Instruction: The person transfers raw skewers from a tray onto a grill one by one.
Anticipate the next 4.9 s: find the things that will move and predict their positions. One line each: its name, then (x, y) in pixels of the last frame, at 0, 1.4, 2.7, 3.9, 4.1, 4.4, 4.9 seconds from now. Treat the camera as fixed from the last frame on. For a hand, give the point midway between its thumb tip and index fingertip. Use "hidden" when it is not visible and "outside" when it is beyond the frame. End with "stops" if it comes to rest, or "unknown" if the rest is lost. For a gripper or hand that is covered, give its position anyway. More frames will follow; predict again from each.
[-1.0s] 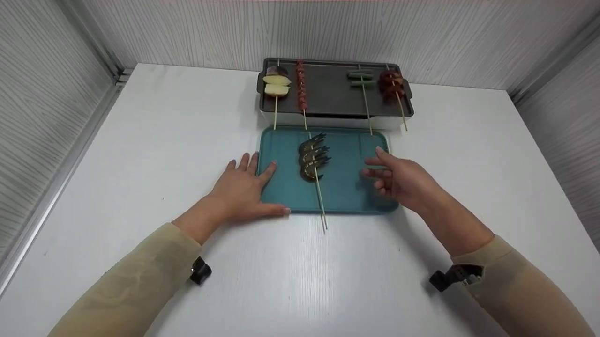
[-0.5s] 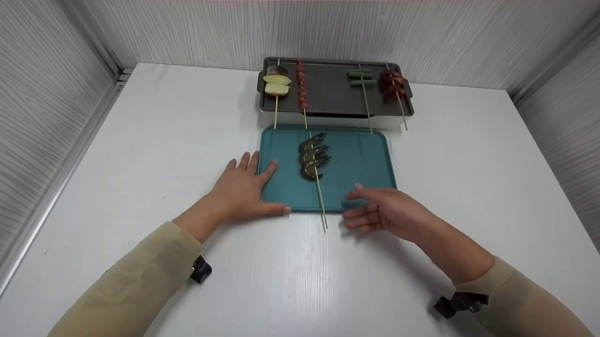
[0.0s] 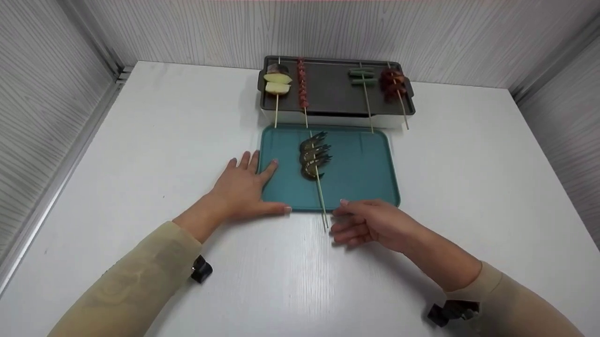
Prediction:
raw shrimp skewer: (315, 159) (317, 157) (338, 147) (336, 80) (335, 81) (335, 86) (331, 86)
right hand: (332, 205) (322, 197) (348, 197) (337, 115) (335, 112) (333, 111) (329, 114)

